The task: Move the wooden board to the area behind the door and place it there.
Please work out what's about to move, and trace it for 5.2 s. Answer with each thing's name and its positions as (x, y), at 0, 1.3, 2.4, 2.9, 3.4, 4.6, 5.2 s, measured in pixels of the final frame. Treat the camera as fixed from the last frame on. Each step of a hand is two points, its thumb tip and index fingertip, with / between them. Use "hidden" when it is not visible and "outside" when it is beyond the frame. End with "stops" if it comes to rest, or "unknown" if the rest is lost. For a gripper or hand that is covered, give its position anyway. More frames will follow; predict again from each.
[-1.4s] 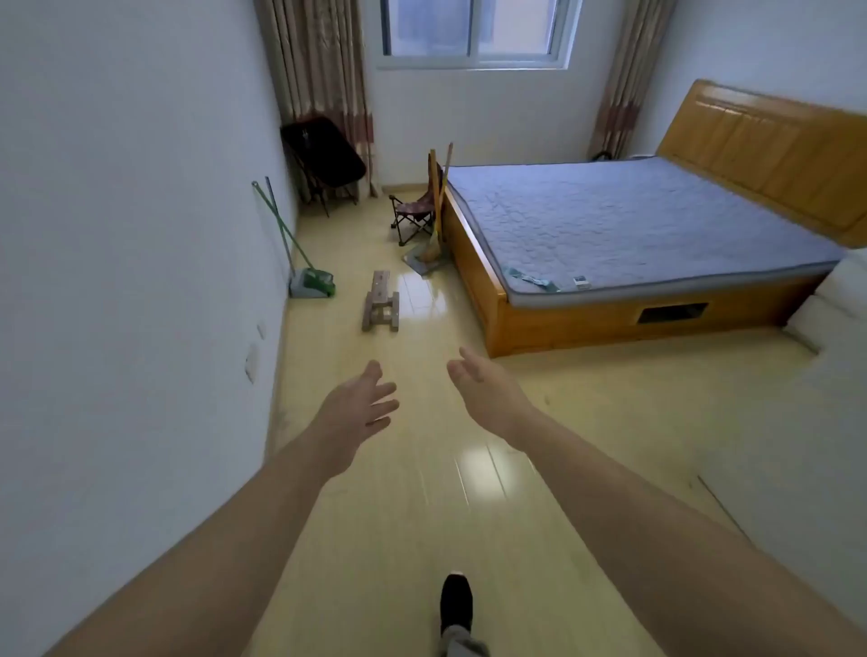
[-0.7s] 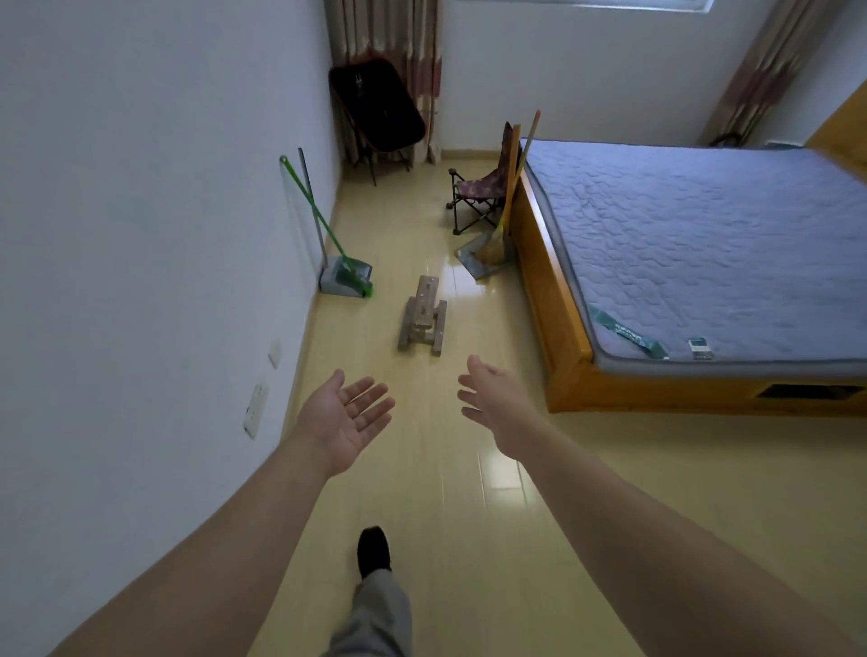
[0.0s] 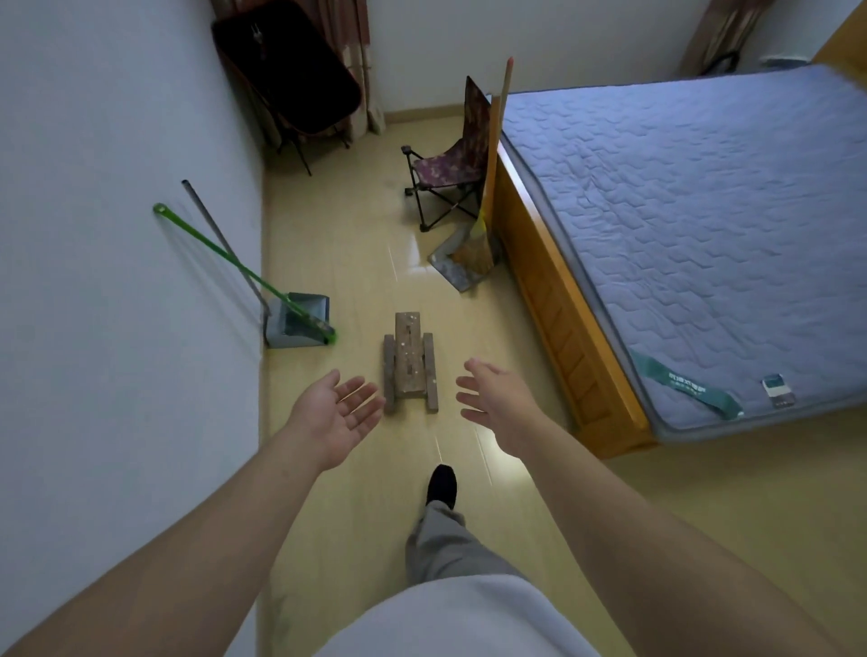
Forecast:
small wooden board stool: (409, 358) (409, 358) (407, 337) (398, 225) (421, 89) (723, 124) outside
left hand: (339, 375)/(366, 383) (391, 313)/(396, 324) (401, 321)/(406, 328) (387, 196)/(391, 208) (404, 48)/(408, 66) (753, 74)/(729, 93) outside
right hand: (471, 360)/(467, 368) (427, 322)/(429, 330) (414, 327)/(412, 332) (406, 199)/(411, 212) (423, 42)/(426, 62) (765, 95)/(742, 92) outside

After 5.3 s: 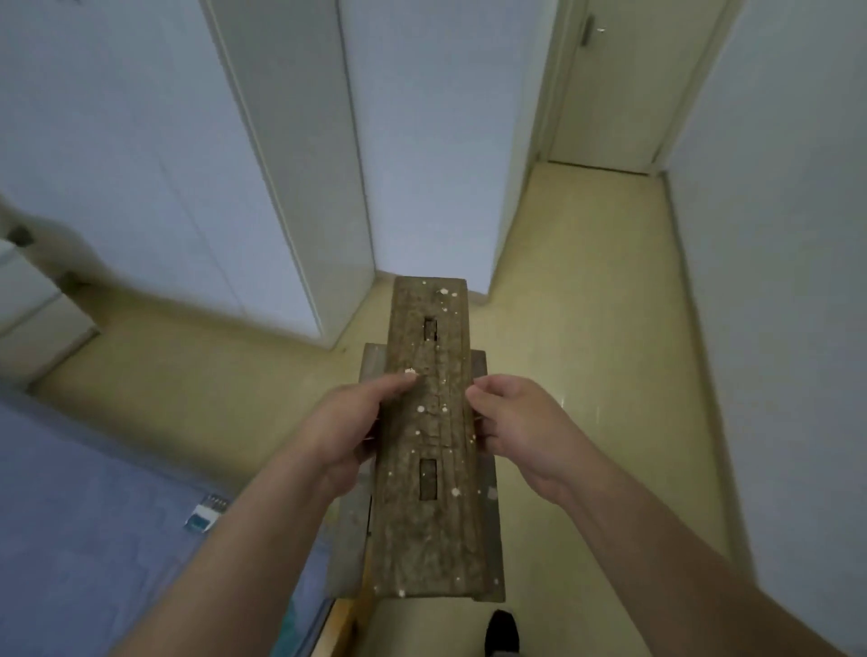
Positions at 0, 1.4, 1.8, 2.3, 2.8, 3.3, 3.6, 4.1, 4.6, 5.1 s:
small wooden board stool: (429, 404) (664, 114) (684, 71) (681, 47) (681, 34) (676, 35) (677, 42) (674, 68) (658, 121) (646, 159)
left hand: (419, 375)/(418, 394) (659, 110)/(655, 121) (680, 68)/(673, 80) (678, 45)/(673, 53) (679, 34)/(677, 39) (674, 33)/(672, 38) (676, 39)/(673, 45) (673, 64)/(672, 68) (657, 118)/(655, 122) (646, 154)/(642, 159)
right hand: (468, 384)/(447, 397) (676, 121)/(670, 123) (693, 79)/(688, 79) (688, 54)/(685, 55) (688, 42)/(684, 41) (681, 42)/(679, 43) (682, 47)/(679, 48) (675, 68)/(673, 70) (659, 121)/(659, 119) (649, 159)/(646, 162)

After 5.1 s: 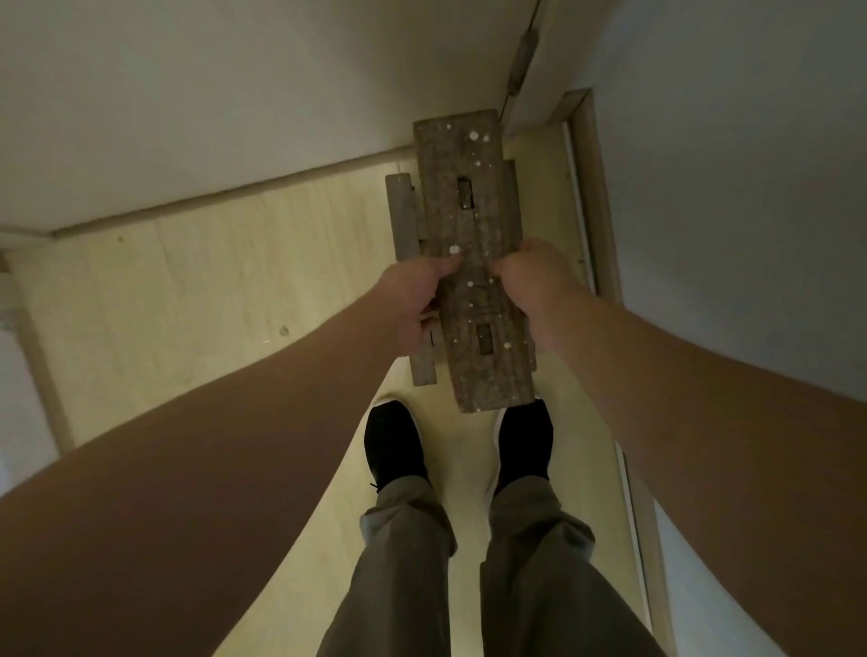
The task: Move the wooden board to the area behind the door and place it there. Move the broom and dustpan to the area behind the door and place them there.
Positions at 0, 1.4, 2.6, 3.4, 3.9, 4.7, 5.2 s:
small wooden board stool: (474, 264) (458, 224) hidden hidden hidden hidden hidden
left hand: (465, 258)/(454, 269) (445, 284)/(447, 291) unknown
right hand: (492, 267)/(485, 261) (488, 299)/(489, 322) unknown

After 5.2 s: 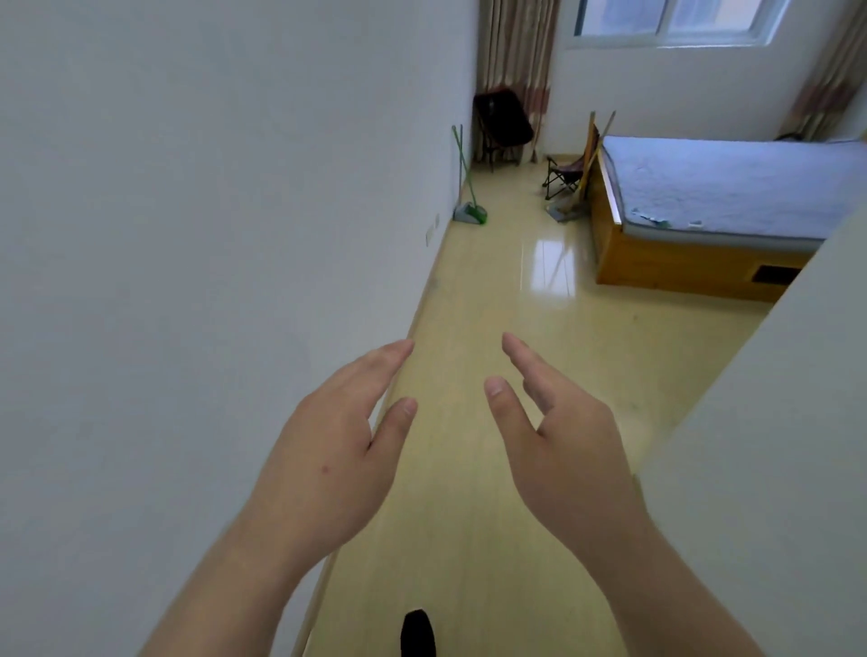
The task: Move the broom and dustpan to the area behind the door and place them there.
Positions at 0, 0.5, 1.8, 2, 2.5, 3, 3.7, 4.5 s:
left hand: (408, 395)/(413, 332) (476, 205)/(484, 177) (506, 86)/(509, 78) (509, 87)/(512, 80) (498, 78)/(498, 73) (489, 79)/(489, 78) (470, 101)/(470, 103) (456, 120)/(455, 125)
right hand: (497, 376)/(507, 323) (526, 211)/(536, 191) (533, 92)/(536, 88) (535, 89)/(538, 85) (520, 72)/(519, 70) (509, 71)/(507, 70) (484, 81)/(480, 84) (483, 84)/(480, 88)

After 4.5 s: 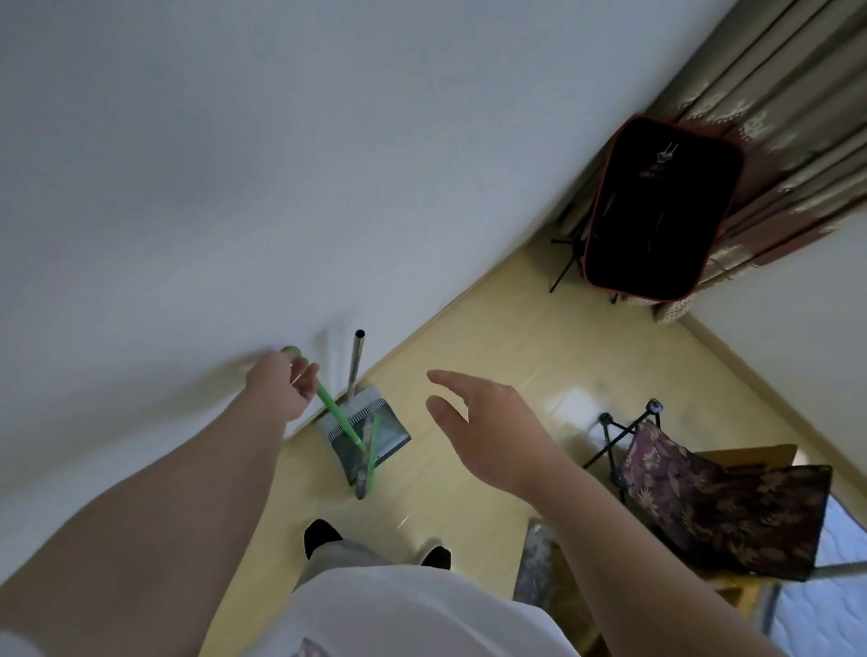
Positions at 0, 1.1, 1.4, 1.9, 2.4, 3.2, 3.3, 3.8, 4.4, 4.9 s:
green broom: (337, 413) (356, 415) (342, 407) (349, 418) (370, 453) (293, 636) outside outside hidden hidden
gray long-handled dustpan: (364, 432) (364, 432) (364, 432) (364, 432) (366, 428) (326, 515) (302, 552) outside outside outside
left hand: (304, 353)/(303, 353) (356, 339)/(355, 344) (347, 330)/(322, 344) (346, 349)/(348, 367) (398, 438)/(386, 443) outside outside unknown
right hand: (434, 391)/(429, 365) (449, 327)/(434, 317) (446, 335)/(432, 328) (431, 345)/(418, 341) (366, 365)/(354, 363) outside outside unknown

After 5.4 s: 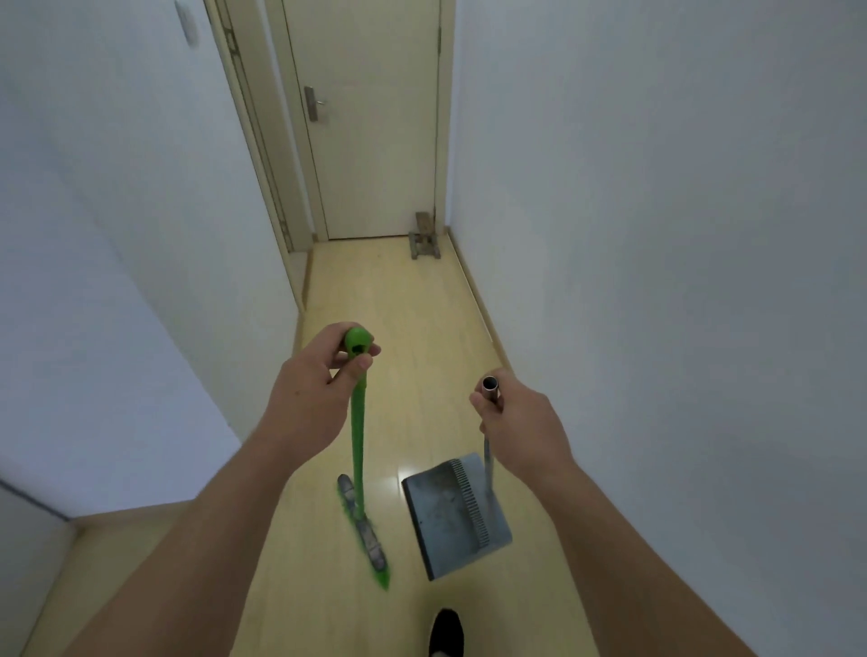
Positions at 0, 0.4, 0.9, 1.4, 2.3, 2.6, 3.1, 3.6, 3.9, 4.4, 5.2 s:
green broom: (358, 440) (369, 254) (373, 164) (387, 122) (400, 113) (417, 124) (425, 135) (429, 139) (430, 141) (435, 141) (448, 144)
gray long-handled dustpan: (457, 515) (434, 322) (415, 208) (420, 167) (416, 148) (428, 159) (439, 166) (442, 165) (442, 166) (445, 163) (447, 147)
left hand: (365, 352)/(372, 340) (368, 210)/(372, 201) (377, 133)/(380, 130) (389, 103)/(393, 98) (403, 102)/(405, 97) (418, 117)/(420, 115) (423, 132)/(424, 132) (426, 136)/(427, 136) (428, 138)/(429, 138) (434, 139)/(435, 139) (456, 140)/(455, 142)
right hand: (476, 390)/(479, 397) (449, 244)/(450, 249) (437, 167)/(436, 169) (436, 135)/(436, 138) (439, 134)/(439, 137) (450, 153)/(449, 155) (459, 165)/(458, 166) (467, 160)/(466, 165) (467, 162)/(465, 167) (466, 161)/(465, 164) (466, 144)/(465, 150)

